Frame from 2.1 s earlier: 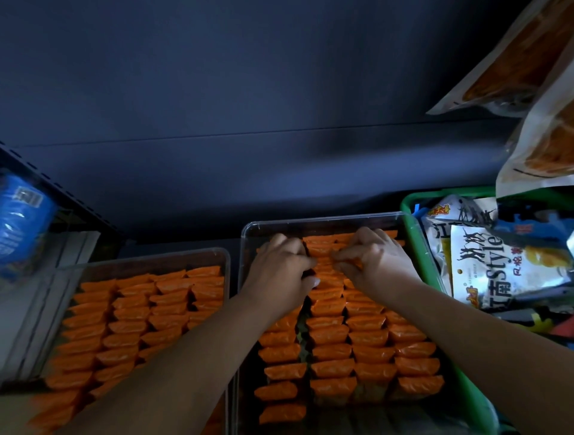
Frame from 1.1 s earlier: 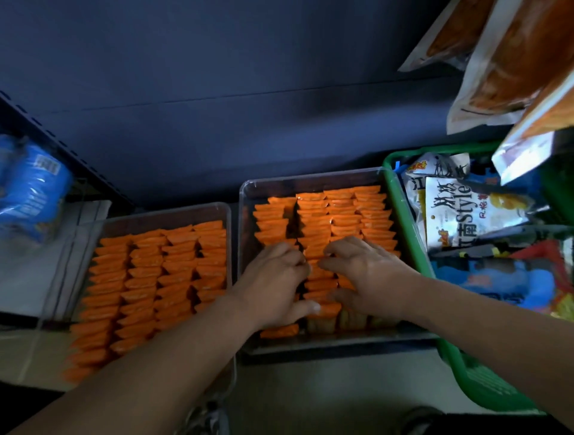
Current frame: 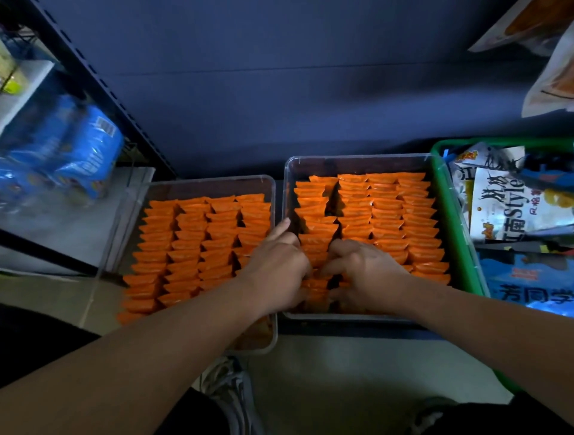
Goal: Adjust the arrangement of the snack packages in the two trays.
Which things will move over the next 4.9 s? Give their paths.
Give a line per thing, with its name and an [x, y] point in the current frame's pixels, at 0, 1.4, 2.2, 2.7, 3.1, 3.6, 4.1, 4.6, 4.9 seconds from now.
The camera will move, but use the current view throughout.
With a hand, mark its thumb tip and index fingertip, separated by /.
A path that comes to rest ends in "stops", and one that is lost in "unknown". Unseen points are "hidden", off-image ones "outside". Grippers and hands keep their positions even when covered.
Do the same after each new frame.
small orange snack packet: [316, 283] [325, 272] [325, 272] [338, 273] [325, 274] stops
left hand: [313, 286]/[310, 276] [311, 265]/[314, 255] [316, 275]/[305, 271] [328, 277]/[327, 278] [319, 264]/[312, 257] [314, 244]/[312, 237] [320, 244]/[319, 241] [320, 220]/[310, 217] [314, 214]/[320, 214]
right hand: [327, 301]/[313, 275] [329, 264]/[324, 254] [339, 255]/[333, 248] [352, 271]/[352, 270] [345, 258]/[337, 253] [327, 247]/[327, 247] [337, 244]/[336, 242] [341, 219]/[339, 209] [336, 214]/[328, 208]

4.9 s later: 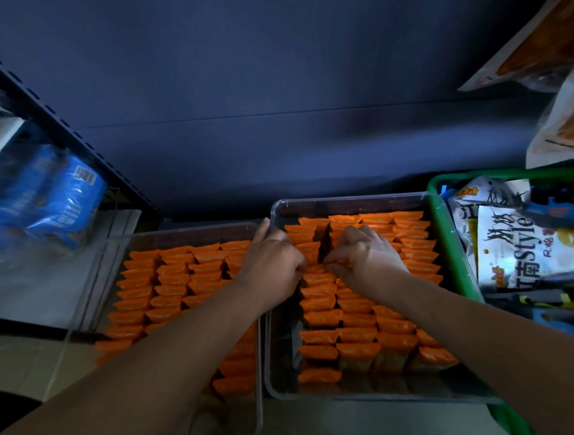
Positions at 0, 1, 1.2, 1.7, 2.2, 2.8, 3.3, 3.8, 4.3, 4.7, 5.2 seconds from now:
left hand: [304, 263]/[311, 262] [299, 252]/[291, 251] [308, 252]/[303, 251] [291, 224]/[300, 232] [307, 227]/[317, 231] [320, 243]/[320, 237] [327, 264]/[331, 246] [332, 326]/[321, 302] [326, 351]/[337, 306] [326, 347]/[337, 303] [346, 348]/[345, 290]
right hand: [328, 262]/[320, 255] [316, 251]/[314, 231] [322, 248]/[318, 230] [334, 236]/[330, 228] [335, 238]/[331, 224] [335, 231]/[332, 218] [355, 286]/[344, 247] [353, 323]/[345, 274] [362, 345]/[350, 286] [363, 345]/[349, 291] [440, 342]/[425, 306]

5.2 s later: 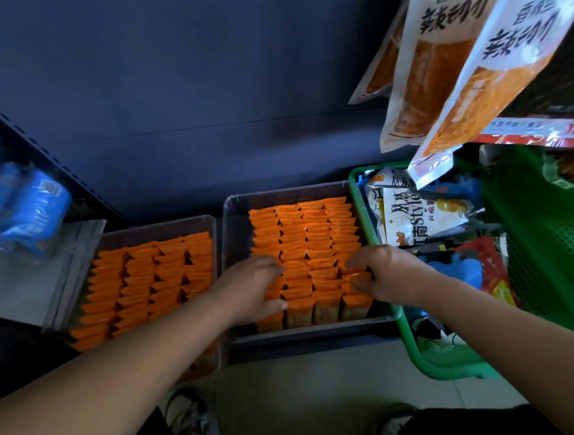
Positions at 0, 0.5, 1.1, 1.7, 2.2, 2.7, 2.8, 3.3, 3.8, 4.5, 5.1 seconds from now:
left hand: [287, 302]/[286, 260] [305, 294]/[304, 253] [273, 311]/[273, 263] [277, 304]/[275, 255] [158, 334]/[167, 303] [156, 348]/[159, 286] [163, 340]/[162, 278] [172, 280]/[174, 255] [185, 282]/[190, 271] [139, 267]/[150, 246] [117, 290]/[131, 281]
right hand: [351, 285]/[343, 263] [339, 292]/[338, 263] [317, 284]/[308, 245] [315, 283]/[310, 245] [230, 304]/[232, 279] [180, 339]/[187, 270] [179, 337]/[187, 267] [195, 260]/[193, 239] [213, 270]/[211, 253] [191, 255]/[178, 236] [167, 286]/[171, 275]

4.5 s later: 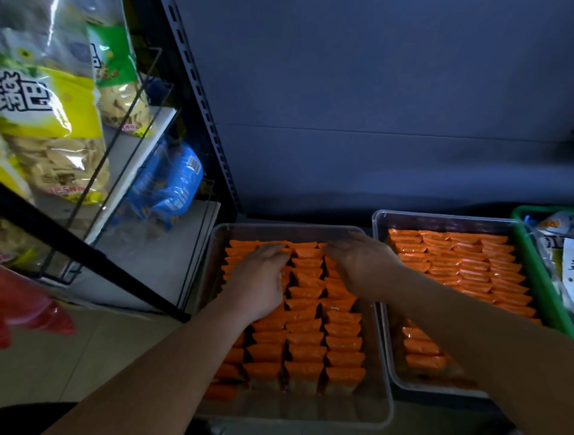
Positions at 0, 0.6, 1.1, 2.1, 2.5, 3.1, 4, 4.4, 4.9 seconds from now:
left hand: [279, 268]/[287, 246] [262, 289]/[270, 281] [253, 296]/[269, 286] [219, 382]/[217, 335] [253, 290]/[247, 282] [254, 272]/[266, 260] [280, 267]/[281, 244] [273, 269]/[276, 241] [277, 350]/[281, 292]
right hand: [337, 268]/[321, 243] [312, 297]/[310, 284] [310, 294]/[303, 267] [258, 366]/[256, 297] [277, 285]/[282, 248] [286, 283]/[280, 241] [300, 281]/[298, 245] [314, 274]/[309, 250] [321, 340]/[322, 291]

